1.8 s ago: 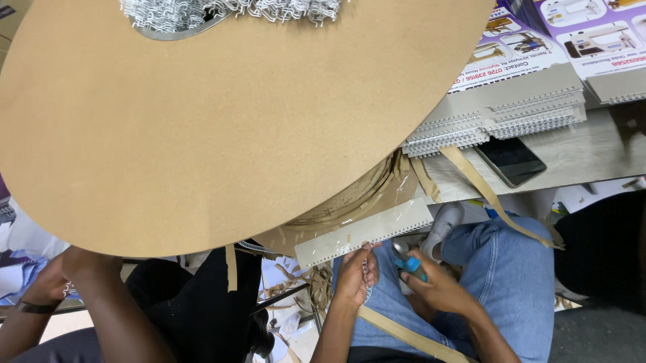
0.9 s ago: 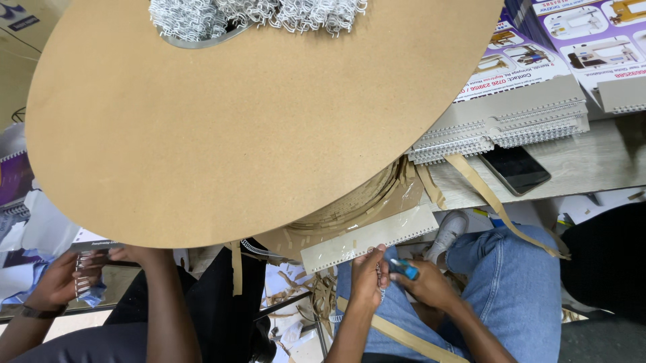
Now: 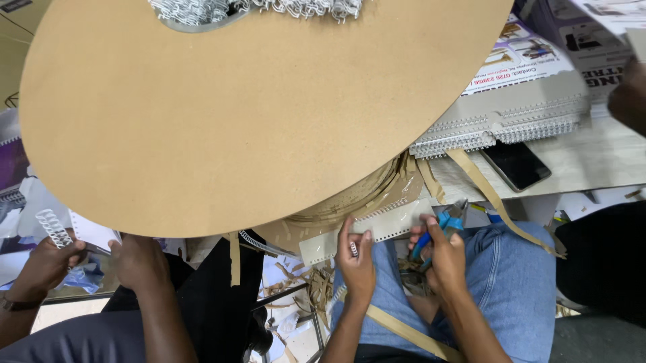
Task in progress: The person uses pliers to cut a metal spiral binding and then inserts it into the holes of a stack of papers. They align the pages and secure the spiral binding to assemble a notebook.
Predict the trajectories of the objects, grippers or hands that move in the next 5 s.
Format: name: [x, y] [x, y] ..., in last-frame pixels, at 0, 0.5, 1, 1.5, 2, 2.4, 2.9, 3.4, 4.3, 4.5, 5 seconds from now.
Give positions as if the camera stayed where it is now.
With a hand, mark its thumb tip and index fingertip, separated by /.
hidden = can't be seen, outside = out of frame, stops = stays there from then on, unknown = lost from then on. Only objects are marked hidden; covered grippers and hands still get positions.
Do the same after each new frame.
blue-handled cutting pliers: [444, 226] [430, 246] [437, 235] [399, 261] [395, 257] [392, 257] [442, 232] [444, 237] [422, 210] [417, 211] [435, 236]
long white spiral binding wire: [353, 252] [395, 257] [377, 242] [370, 272] [372, 271] [380, 276] [383, 277] [382, 277] [350, 237] [349, 240] [387, 254]
short white spiral wire piece: hidden hidden hidden hidden hidden [409, 231] [404, 234] [405, 236] [375, 211] [373, 210] hidden
left hand: [371, 235]/[356, 219] [395, 258]/[399, 270] [367, 248]/[363, 273] [375, 244]/[382, 245] [373, 245]/[374, 247] [386, 240]/[385, 251] [378, 235]/[377, 239] [382, 240]/[382, 241] [363, 226]/[362, 216] [361, 227]/[356, 217] [387, 275]/[387, 280]
right hand: [428, 219]/[421, 220] [405, 245]/[408, 248] [416, 225]/[426, 231] [394, 270]/[395, 260] [384, 263]/[384, 259] [382, 266]/[391, 272] [422, 219]/[422, 233] [420, 228]/[422, 234] [401, 209]/[395, 205] [395, 214]/[390, 208] [410, 231]/[419, 236]

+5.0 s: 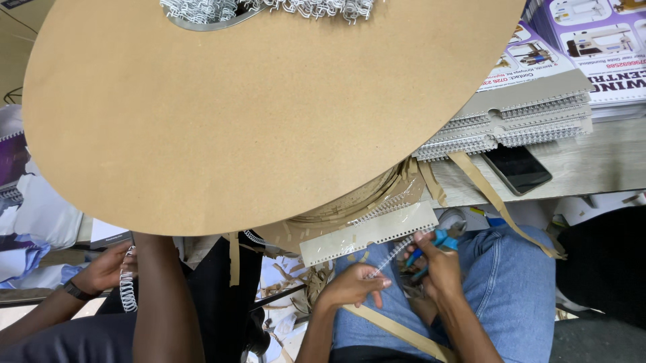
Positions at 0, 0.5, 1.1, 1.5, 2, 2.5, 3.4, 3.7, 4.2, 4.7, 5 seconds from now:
blue-handled cutting pliers: [438, 241] [445, 236] [412, 262] [392, 257] [437, 247] [444, 244] [400, 263] [447, 237] [442, 244] [394, 258] [397, 262]
long white spiral binding wire: [390, 258] [374, 247] [370, 275] [373, 276] [380, 282] [373, 284] [383, 268] [390, 260] [381, 244] [377, 275] [383, 277]
left hand: [390, 279]/[389, 284] [365, 255]/[362, 273] [373, 251]/[385, 257] [378, 250]/[378, 251] [381, 243]/[384, 250] [382, 252]/[384, 249] [381, 243]/[400, 257] [384, 283]/[381, 295] [373, 246]/[374, 268] [378, 247]/[377, 255] [385, 242]/[388, 254]
right hand: [413, 236]/[422, 241] [418, 230]/[430, 224] [400, 261]/[402, 264] [390, 265]/[390, 264] [413, 238]/[415, 253] [420, 235]/[419, 243] [383, 271]/[384, 279] [423, 230]/[429, 231] [422, 235]/[425, 250] [395, 267]/[396, 265] [386, 269]/[394, 274]

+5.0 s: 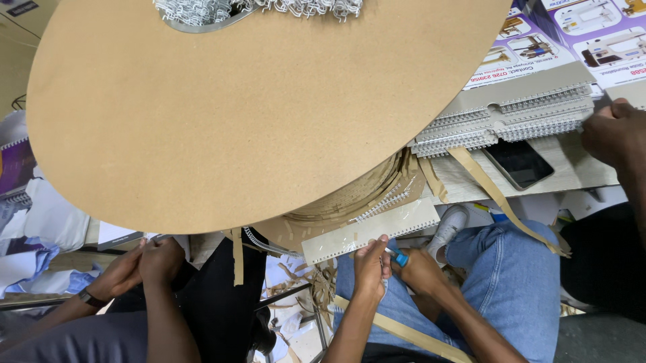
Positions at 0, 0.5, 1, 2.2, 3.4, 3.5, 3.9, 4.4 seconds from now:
blue-handled cutting pliers: [399, 257] [449, 235] [429, 209] [447, 232] [446, 236] [444, 230] [444, 229] [452, 233]
long white spiral binding wire: [384, 272] [383, 275] [371, 253] [381, 239] [382, 278] [385, 276] [384, 276] [376, 267]
short white spiral wire piece: [412, 230] [408, 234] [390, 204] hidden hidden hidden hidden hidden
left hand: [386, 237]/[389, 249] [384, 241]/[388, 241] [368, 223]/[370, 213] [374, 242]/[373, 262] [384, 240]/[384, 246] [384, 239]/[385, 242] [383, 237]/[384, 240] [391, 243]/[392, 238]
right hand: [387, 264]/[396, 269] [427, 226]/[428, 231] [409, 206]/[405, 206] [425, 222]/[434, 229] [425, 225]/[423, 240] [427, 217]/[426, 231] [424, 220]/[425, 228] [432, 222]/[431, 231]

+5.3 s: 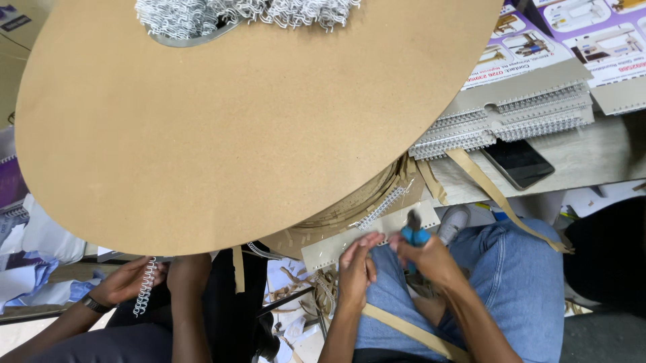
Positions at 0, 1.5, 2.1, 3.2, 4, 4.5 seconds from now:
blue-handled cutting pliers: [414, 236] [398, 258] [412, 259] [414, 208] [445, 234] [412, 261]
long white spiral binding wire: [367, 267] [377, 276] [386, 277] [366, 255] [381, 245] [374, 275]
short white spiral wire piece: hidden hidden [412, 233] [380, 207] hidden hidden
left hand: [366, 240]/[377, 232] [382, 252]/[383, 257] [382, 242]/[385, 250] [369, 236]/[366, 221] [372, 256]/[372, 275] [381, 250]/[389, 251]
right hand: [391, 244]/[389, 247] [407, 271]/[399, 262] [395, 269]/[409, 272] [395, 214]/[394, 217] [418, 227]/[421, 234] [403, 263]/[405, 256]

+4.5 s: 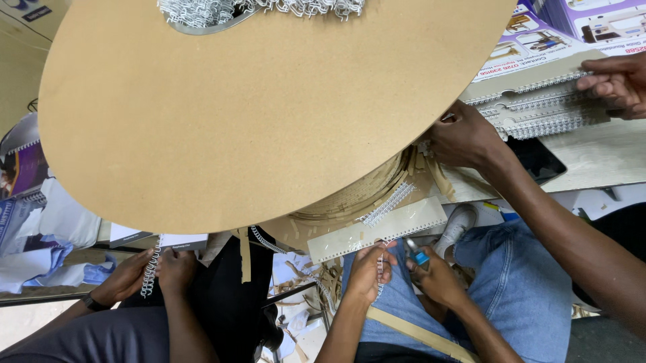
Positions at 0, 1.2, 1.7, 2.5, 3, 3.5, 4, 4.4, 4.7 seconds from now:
blue-handled cutting pliers: [418, 258] [451, 229] [437, 216] [438, 232] [453, 232] [402, 260] [398, 256] [436, 248] [448, 232]
long white spiral binding wire: [380, 270] [390, 275] [374, 253] [399, 248] [387, 240] [377, 276] [388, 276] stops
short white spiral wire piece: hidden [411, 232] [399, 218] hidden hidden hidden hidden hidden hidden
left hand: [387, 246]/[395, 247] [388, 234]/[391, 238] [383, 230]/[383, 224] [400, 262]/[403, 270] [378, 246]/[378, 265] [380, 248]/[382, 252] [393, 241]/[389, 244] [388, 242]/[388, 241] [382, 238]/[385, 239]
right hand: [409, 260]/[411, 253] [430, 217]/[429, 229] [421, 212]/[413, 212] [411, 230]/[415, 236] [428, 221]/[440, 228] [395, 267]/[398, 260] [397, 262]/[402, 276] [412, 249]/[417, 259] [425, 220]/[427, 229]

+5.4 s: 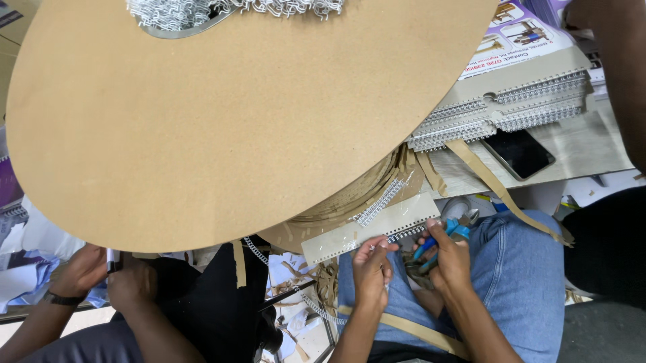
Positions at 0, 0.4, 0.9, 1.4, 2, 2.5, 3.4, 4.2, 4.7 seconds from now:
blue-handled cutting pliers: [451, 229] [420, 207] [412, 242] [448, 222] [400, 254] [395, 253] [447, 225] [418, 210] [404, 253]
long white spiral binding wire: [385, 277] [373, 253] [389, 258] [380, 237] [376, 278] [384, 275] [386, 274] [369, 251] [379, 268]
short white spiral wire piece: [407, 233] [385, 204] hidden hidden hidden hidden hidden hidden hidden
short white spiral wire piece: hidden hidden hidden hidden hidden [412, 226] [405, 228] [386, 206] [383, 203]
left hand: [386, 241]/[387, 238] [379, 227]/[375, 219] [386, 244]/[401, 262] [374, 246]/[370, 266] [376, 241]/[373, 243] [387, 237]/[388, 246] [378, 229]/[384, 234] [376, 227]/[376, 219] [378, 233]/[394, 237]
right hand: [427, 219]/[428, 224] [403, 205]/[393, 208] [391, 250]/[397, 258] [421, 218]/[429, 221] [397, 262]/[400, 254] [387, 261]/[398, 267] [422, 216]/[424, 225] [400, 213]/[396, 226] [388, 263]/[385, 263]

